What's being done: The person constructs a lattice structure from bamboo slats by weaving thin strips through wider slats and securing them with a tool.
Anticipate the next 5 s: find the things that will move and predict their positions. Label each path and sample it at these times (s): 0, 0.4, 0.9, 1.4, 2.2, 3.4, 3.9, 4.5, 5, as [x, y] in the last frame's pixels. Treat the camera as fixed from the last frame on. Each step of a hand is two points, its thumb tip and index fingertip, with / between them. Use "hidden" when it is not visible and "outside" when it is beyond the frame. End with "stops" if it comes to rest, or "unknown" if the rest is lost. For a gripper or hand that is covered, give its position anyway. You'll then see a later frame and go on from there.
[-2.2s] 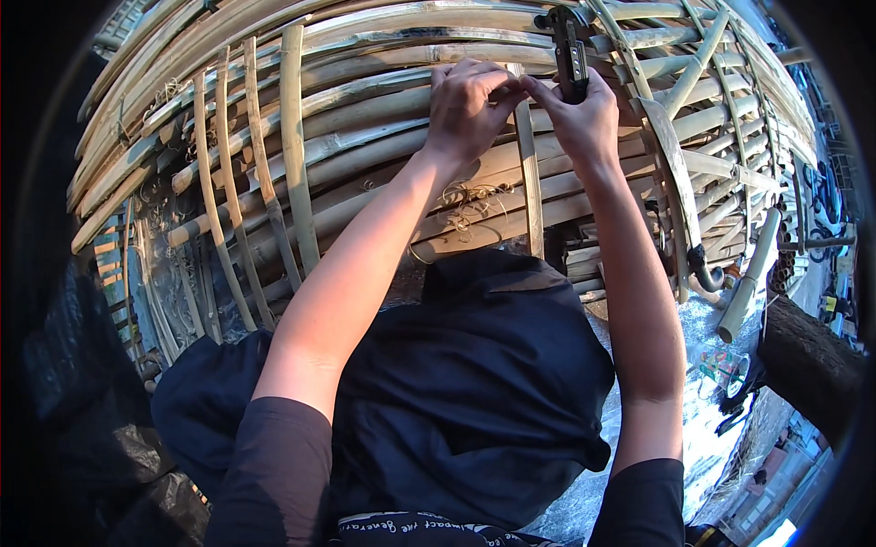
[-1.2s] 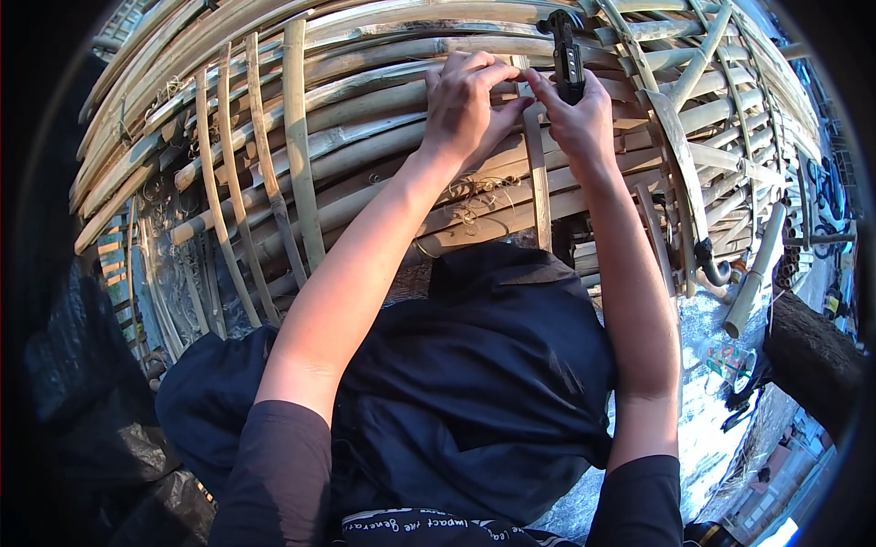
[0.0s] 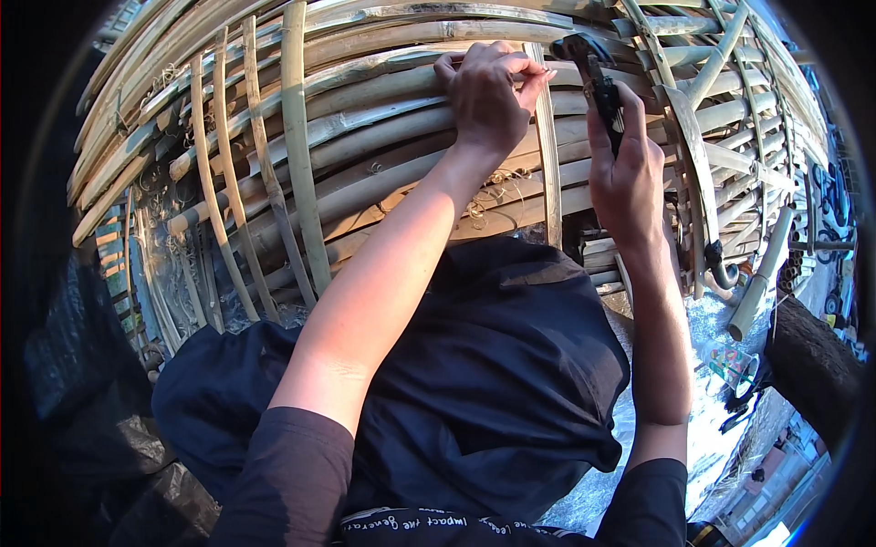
black claw hammer: [600, 85] [617, 89] [597, 128] [581, 115] [413, 254] [425, 284] hidden hidden hidden
flat pale bamboo slat: [549, 150] [549, 150] [549, 150] [549, 150] [549, 150] [668, 85] hidden [473, 226] [466, 274]
left hand: [551, 75]/[534, 76] [554, 76]/[537, 76] [547, 82]/[534, 64] [350, 335]/[351, 291] [348, 345]/[339, 329] [348, 344]/[337, 323] [348, 344]/[338, 321] [344, 348]/[335, 325] [342, 347]/[336, 320]
right hand: [594, 122]/[610, 88] [604, 123]/[624, 94] [552, 153]/[592, 135] [552, 167]/[579, 142] [421, 272]/[449, 241] [617, 110]/[629, 113] unknown

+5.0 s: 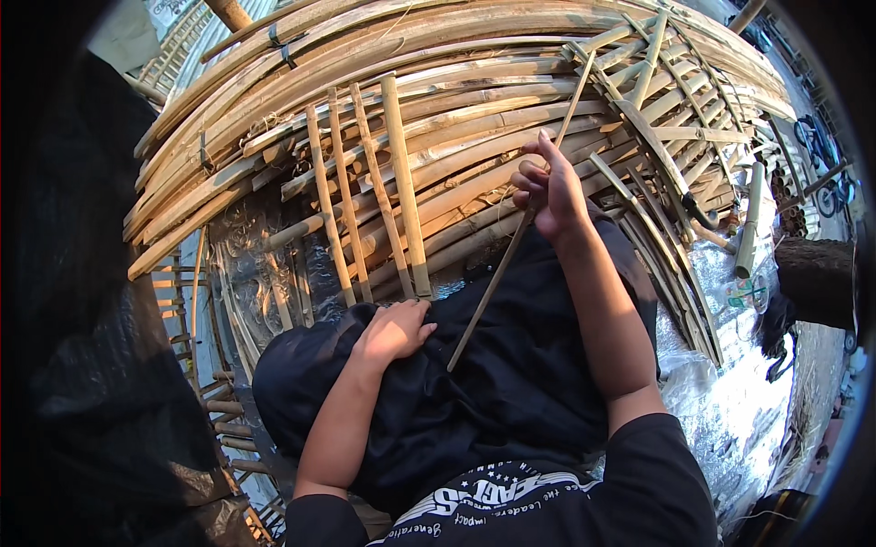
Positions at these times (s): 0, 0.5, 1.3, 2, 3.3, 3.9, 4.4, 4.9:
flat pale bamboo slat: [528, 213] [505, 245] [459, 249] [467, 261] [459, 262] [462, 265] stops
left hand: [433, 327]/[424, 309] [438, 323]/[428, 309] [422, 274]/[464, 287] [443, 302]/[466, 307] [441, 305]/[458, 311] [445, 308]/[459, 313] [446, 309]/[456, 321] [450, 308]/[458, 322]
right hand: [541, 133]/[528, 150] [516, 148]/[500, 167] [470, 182]/[451, 200] [539, 122]/[490, 147] [535, 123]/[509, 148] [530, 134]/[538, 143] [531, 136]/[538, 142] [538, 132]/[545, 143]

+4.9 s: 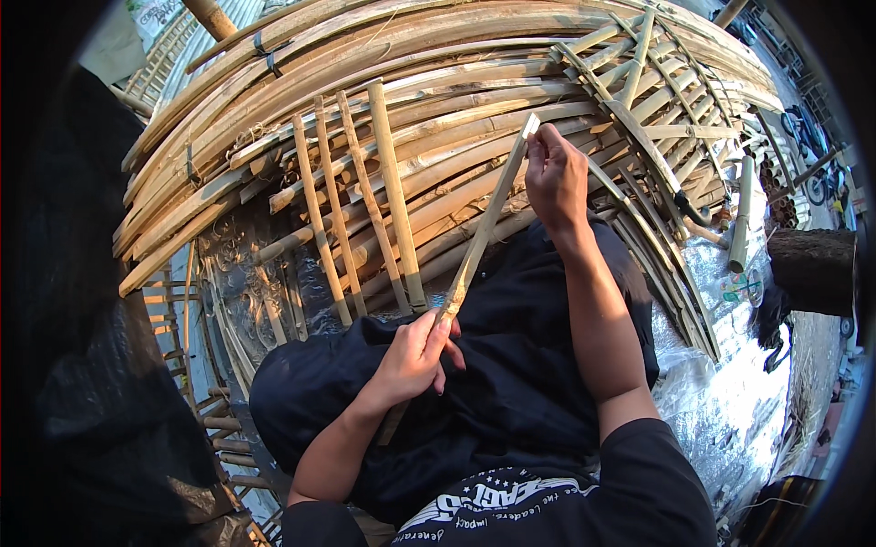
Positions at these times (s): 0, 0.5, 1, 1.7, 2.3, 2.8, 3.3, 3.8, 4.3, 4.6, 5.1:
flat pale bamboo slat: [461, 279] [456, 278] [456, 279] [413, 273] [421, 273] [429, 278] [435, 282] [457, 235] [714, 179] [732, 131] [721, 230]
left hand: [447, 317]/[455, 331] [442, 320]/[450, 335] [440, 321]/[447, 338] [406, 297]/[421, 318] [414, 299]/[428, 321] [422, 301]/[435, 320] [427, 308]/[440, 326] [308, 260]/[349, 260] [358, 260]/[382, 265] [379, 265]/[394, 272] [422, 308]/[415, 302]
right hand: [531, 136]/[539, 146] [520, 141]/[522, 141] [521, 145]/[524, 145] [552, 130]/[546, 139] [484, 178]/[481, 184] [472, 197]/[466, 199] [451, 218]/[443, 225] [520, 156]/[507, 161] [748, 204]/[744, 199] [775, 189]/[769, 184] [634, 248]/[621, 249]

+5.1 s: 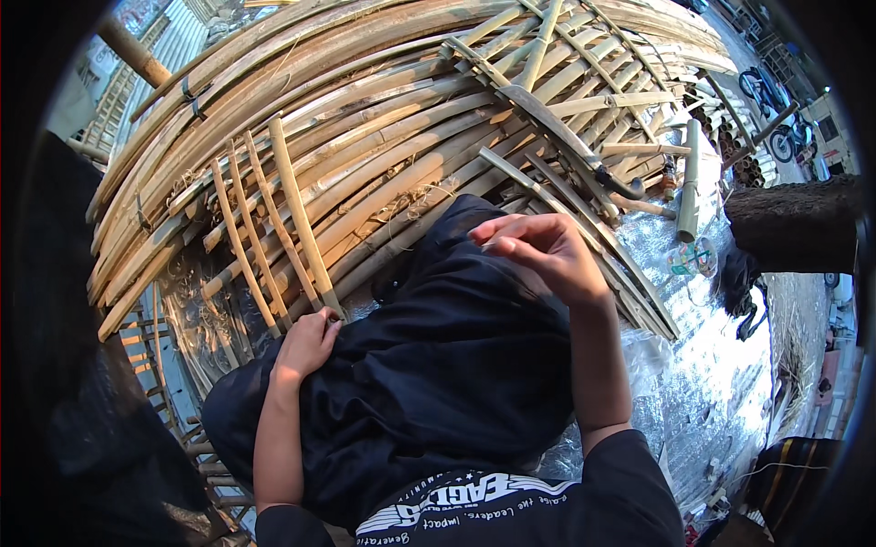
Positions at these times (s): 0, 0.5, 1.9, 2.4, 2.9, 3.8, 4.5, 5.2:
left hand: [338, 324]/[333, 319] [343, 334]/[336, 325] [338, 342]/[330, 328] [338, 342]/[330, 326] [319, 306]/[323, 299] [334, 321]/[333, 313] [334, 318]/[332, 311] [344, 304]/[340, 304]
right hand: [504, 244]/[492, 247] [341, 209]/[351, 226] [339, 260]/[353, 250] [340, 262]/[353, 249] [347, 313]/[344, 299] [349, 315]/[346, 306] [349, 305]/[349, 300] [293, 98]/[309, 86]

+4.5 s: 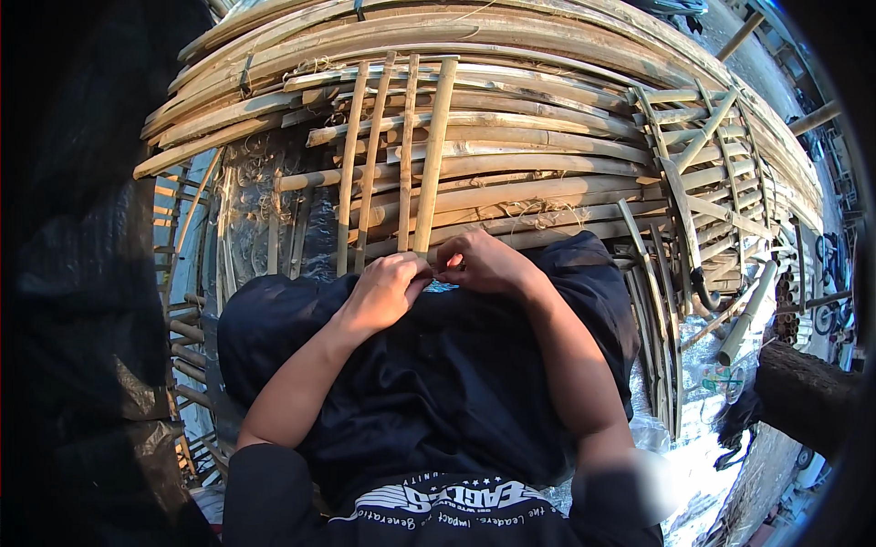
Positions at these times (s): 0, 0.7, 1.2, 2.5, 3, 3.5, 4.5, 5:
thin dark bamboo strip: hidden [396, 57] [384, 60] [378, 59] [338, 49] [330, 45] [434, 210] [428, 207]
left hand: [423, 281]/[424, 273] [436, 270]/[432, 269] [441, 267]/[436, 266] [442, 264]/[437, 263] [443, 263]/[439, 262] [443, 264]/[440, 262] [428, 271]/[426, 265] [416, 285]/[416, 279]
right hand: [444, 275]/[445, 270] [469, 51]/[487, 48] [453, 46]/[461, 47] [456, 36]/[466, 42] [436, 5]/[452, 1] outside [522, 244]/[529, 224] [511, 240]/[514, 215]

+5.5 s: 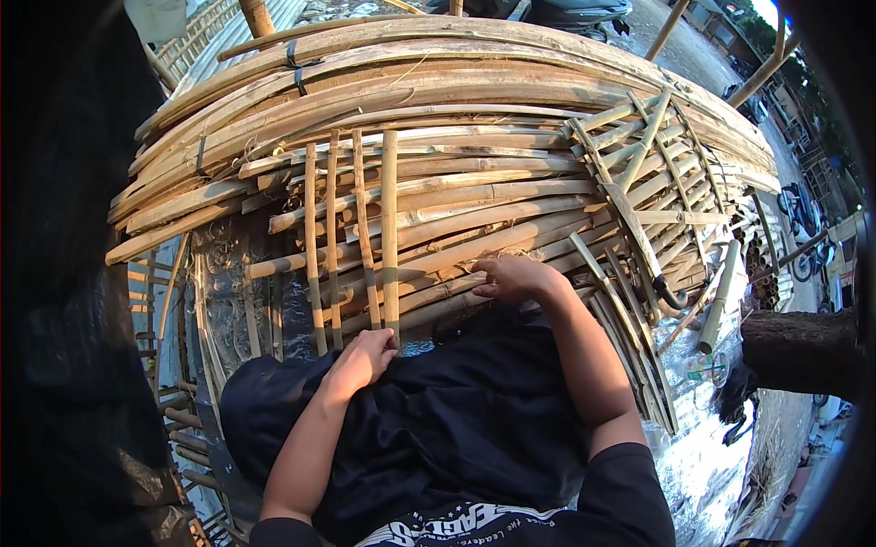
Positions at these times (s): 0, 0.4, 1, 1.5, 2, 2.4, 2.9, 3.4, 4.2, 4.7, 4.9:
thin dark bamboo strip: [391, 275] [397, 133] [376, 127] [378, 123] [392, 117] [388, 114] hidden hidden hidden hidden hidden
right hand: [477, 293]/[476, 270] [477, 154]/[478, 147] [467, 119]/[467, 124] [467, 120]/[465, 119] [472, 121]/[471, 122] [482, 126]/[471, 112] [474, 155]/[472, 141] [475, 172]/[479, 157] [463, 146]/[466, 139] [464, 305]/[455, 276] [481, 291]/[478, 265]

